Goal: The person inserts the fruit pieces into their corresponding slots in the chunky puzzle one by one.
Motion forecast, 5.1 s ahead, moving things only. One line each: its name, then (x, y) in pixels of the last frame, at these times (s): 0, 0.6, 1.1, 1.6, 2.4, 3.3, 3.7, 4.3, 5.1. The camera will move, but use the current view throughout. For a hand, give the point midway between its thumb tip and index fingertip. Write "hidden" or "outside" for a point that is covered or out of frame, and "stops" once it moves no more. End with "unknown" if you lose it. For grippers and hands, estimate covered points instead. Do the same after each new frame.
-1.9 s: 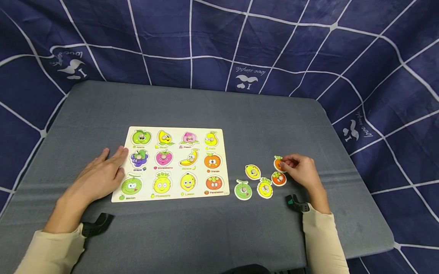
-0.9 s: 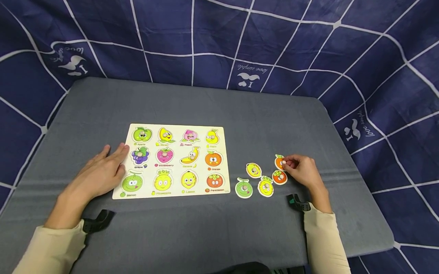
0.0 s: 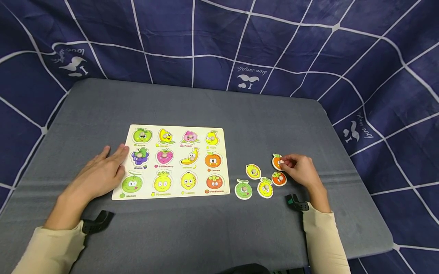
orange fruit puzzle piece: (279, 162) (272, 159) (264, 158) (256, 157) (247, 156) (234, 155) (229, 155) (220, 158) (212, 159)
right hand: (281, 164) (274, 161) (266, 159) (257, 158) (247, 158) (234, 156) (229, 156) (219, 158) (211, 160)

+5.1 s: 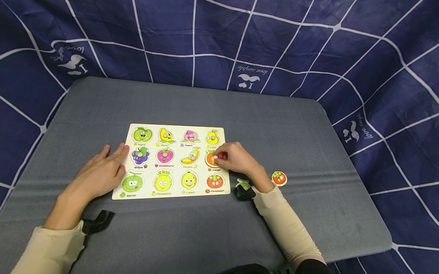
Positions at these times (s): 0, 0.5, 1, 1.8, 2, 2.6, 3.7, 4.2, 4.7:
right hand: (212, 160) (211, 161) (211, 161) (214, 161) (217, 162) (229, 169) (239, 184) (242, 192) (242, 193)

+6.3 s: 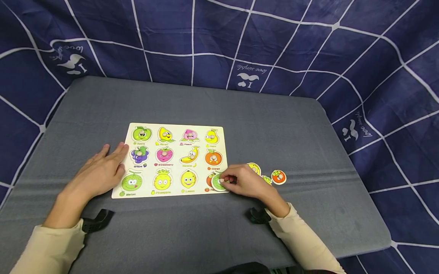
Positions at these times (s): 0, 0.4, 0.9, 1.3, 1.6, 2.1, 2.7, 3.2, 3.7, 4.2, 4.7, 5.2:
green melon puzzle piece: (219, 182) (211, 184) (201, 185) (197, 184) (188, 184) (178, 184) (168, 183) (158, 183) (146, 182) (138, 182) (131, 182) (130, 182)
right hand: (218, 184) (208, 187) (199, 188) (194, 187) (186, 187) (176, 187) (166, 185) (158, 183) (145, 183) (136, 184) (130, 182) (126, 183)

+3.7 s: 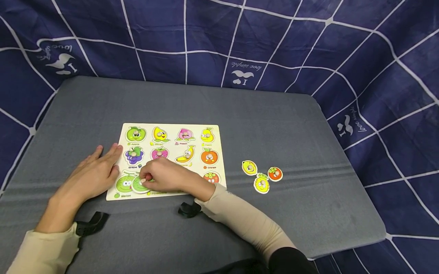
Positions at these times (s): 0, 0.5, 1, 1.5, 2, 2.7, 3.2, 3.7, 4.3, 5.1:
green melon puzzle piece: (141, 183) (133, 184) (126, 183) stops
right hand: (140, 184) (130, 186) (124, 184) (121, 185) (123, 185) (132, 185) (142, 179) (161, 173) (187, 169) (212, 171)

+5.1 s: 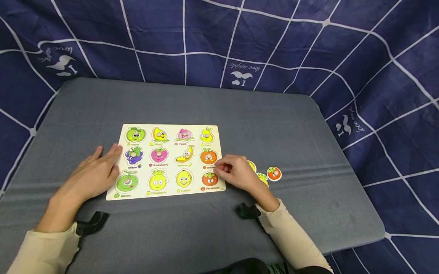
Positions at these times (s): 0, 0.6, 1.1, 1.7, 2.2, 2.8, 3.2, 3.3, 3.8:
right hand: (211, 170) (229, 172) (238, 175) (252, 179) (258, 181) stops

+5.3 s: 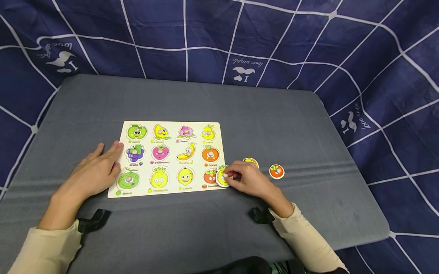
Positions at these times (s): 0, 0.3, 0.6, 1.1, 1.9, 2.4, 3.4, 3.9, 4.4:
yellow pineapple puzzle piece: (224, 177) (220, 176) (216, 176) (208, 175) (196, 176) (186, 177) (166, 179) (159, 180) (158, 179)
right hand: (223, 179) (218, 178) (215, 177) (206, 176) (194, 177) (184, 178) (164, 179) (157, 180) (154, 180)

